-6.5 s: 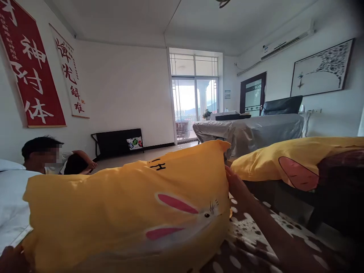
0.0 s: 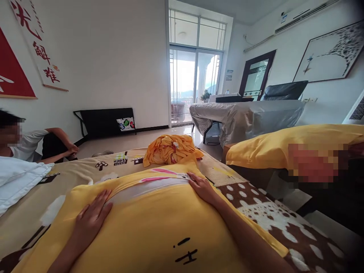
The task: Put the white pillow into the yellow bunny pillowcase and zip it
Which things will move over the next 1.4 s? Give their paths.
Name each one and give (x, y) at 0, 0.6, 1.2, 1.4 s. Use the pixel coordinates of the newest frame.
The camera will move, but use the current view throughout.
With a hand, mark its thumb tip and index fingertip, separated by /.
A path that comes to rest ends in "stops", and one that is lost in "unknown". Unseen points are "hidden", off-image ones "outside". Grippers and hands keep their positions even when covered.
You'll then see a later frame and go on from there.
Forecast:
pillow in yellow bunny pillowcase: (145, 220) (154, 211) (154, 201) (152, 201)
left hand: (107, 203)/(109, 192) (108, 198)/(111, 191) (203, 200)/(199, 186) (202, 199)/(197, 184)
right hand: (190, 178)/(186, 173) (198, 179)/(197, 181) (204, 179)/(201, 180) (196, 178)/(199, 180)

